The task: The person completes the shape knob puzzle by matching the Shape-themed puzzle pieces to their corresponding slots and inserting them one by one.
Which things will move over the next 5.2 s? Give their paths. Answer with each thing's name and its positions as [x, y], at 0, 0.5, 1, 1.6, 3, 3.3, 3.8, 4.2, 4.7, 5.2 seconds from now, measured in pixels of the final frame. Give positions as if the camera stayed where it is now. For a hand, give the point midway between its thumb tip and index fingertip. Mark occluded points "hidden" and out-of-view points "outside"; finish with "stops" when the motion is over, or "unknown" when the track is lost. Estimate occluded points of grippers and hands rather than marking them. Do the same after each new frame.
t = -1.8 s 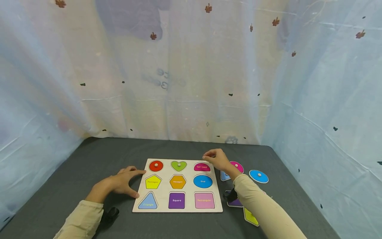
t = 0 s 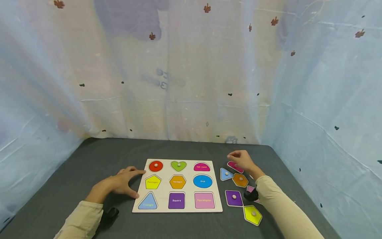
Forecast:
magenta half-circle puzzle piece: [235, 167] [235, 167] [235, 167] [235, 167] [235, 167] [235, 167] [235, 165] [233, 164] [228, 161] [222, 161]
right hand: [226, 158] [230, 160] [233, 164] [234, 166] [234, 167] [234, 166] [234, 165] [232, 162] [227, 161] [220, 161]

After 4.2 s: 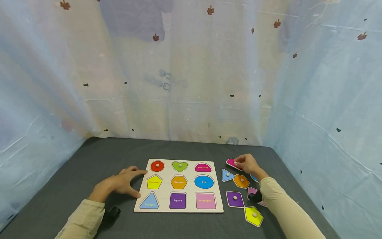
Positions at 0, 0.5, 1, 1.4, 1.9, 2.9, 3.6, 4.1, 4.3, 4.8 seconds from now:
magenta half-circle puzzle piece: [235, 165] [229, 162] [223, 162] [218, 163] [212, 164] [204, 166] stops
right hand: [234, 163] [228, 161] [221, 162] [216, 163] [211, 164] [202, 166] [201, 166] [200, 167] [200, 167] [207, 161]

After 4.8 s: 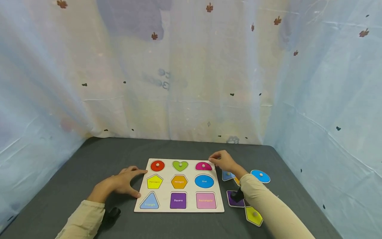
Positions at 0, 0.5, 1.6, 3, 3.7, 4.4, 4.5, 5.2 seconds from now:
yellow pentagon puzzle piece: [254, 216] [254, 216] [254, 216] [254, 216] [254, 216] [254, 216] [254, 216] [245, 202]
right hand: [207, 161] [217, 162] [231, 168] [245, 196] [253, 216] [253, 217] [253, 217] [243, 203]

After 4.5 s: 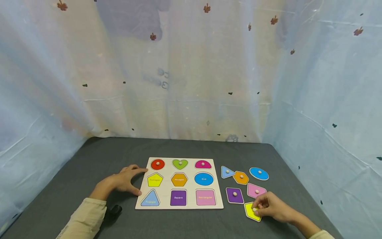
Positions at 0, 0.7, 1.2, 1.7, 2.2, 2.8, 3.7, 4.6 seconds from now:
yellow pentagon puzzle piece: [253, 212] [244, 198] [230, 192] [219, 187] [204, 179] [189, 174] [172, 174] [162, 177]
right hand: [252, 213] [242, 199] [228, 193] [216, 188] [201, 181] [186, 176] [169, 175] [160, 177]

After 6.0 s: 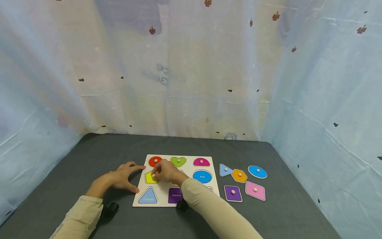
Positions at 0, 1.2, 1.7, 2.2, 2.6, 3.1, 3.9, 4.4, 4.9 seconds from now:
right hand: [150, 178] [149, 179] [151, 173] [168, 168] [180, 166] [196, 165] [222, 165] [234, 171] [237, 175]

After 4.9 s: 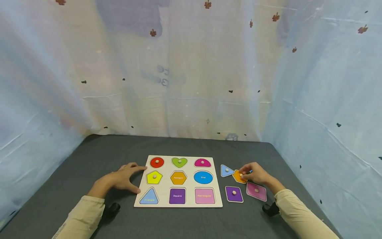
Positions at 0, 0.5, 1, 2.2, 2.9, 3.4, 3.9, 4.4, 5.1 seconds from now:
orange hexagon puzzle piece: [241, 177] [240, 176] [243, 171] [232, 170] [224, 171] [216, 171] [207, 172] [200, 174] [190, 174]
right hand: [238, 176] [239, 177] [241, 171] [230, 171] [221, 171] [213, 171] [205, 172] [198, 174] [187, 174]

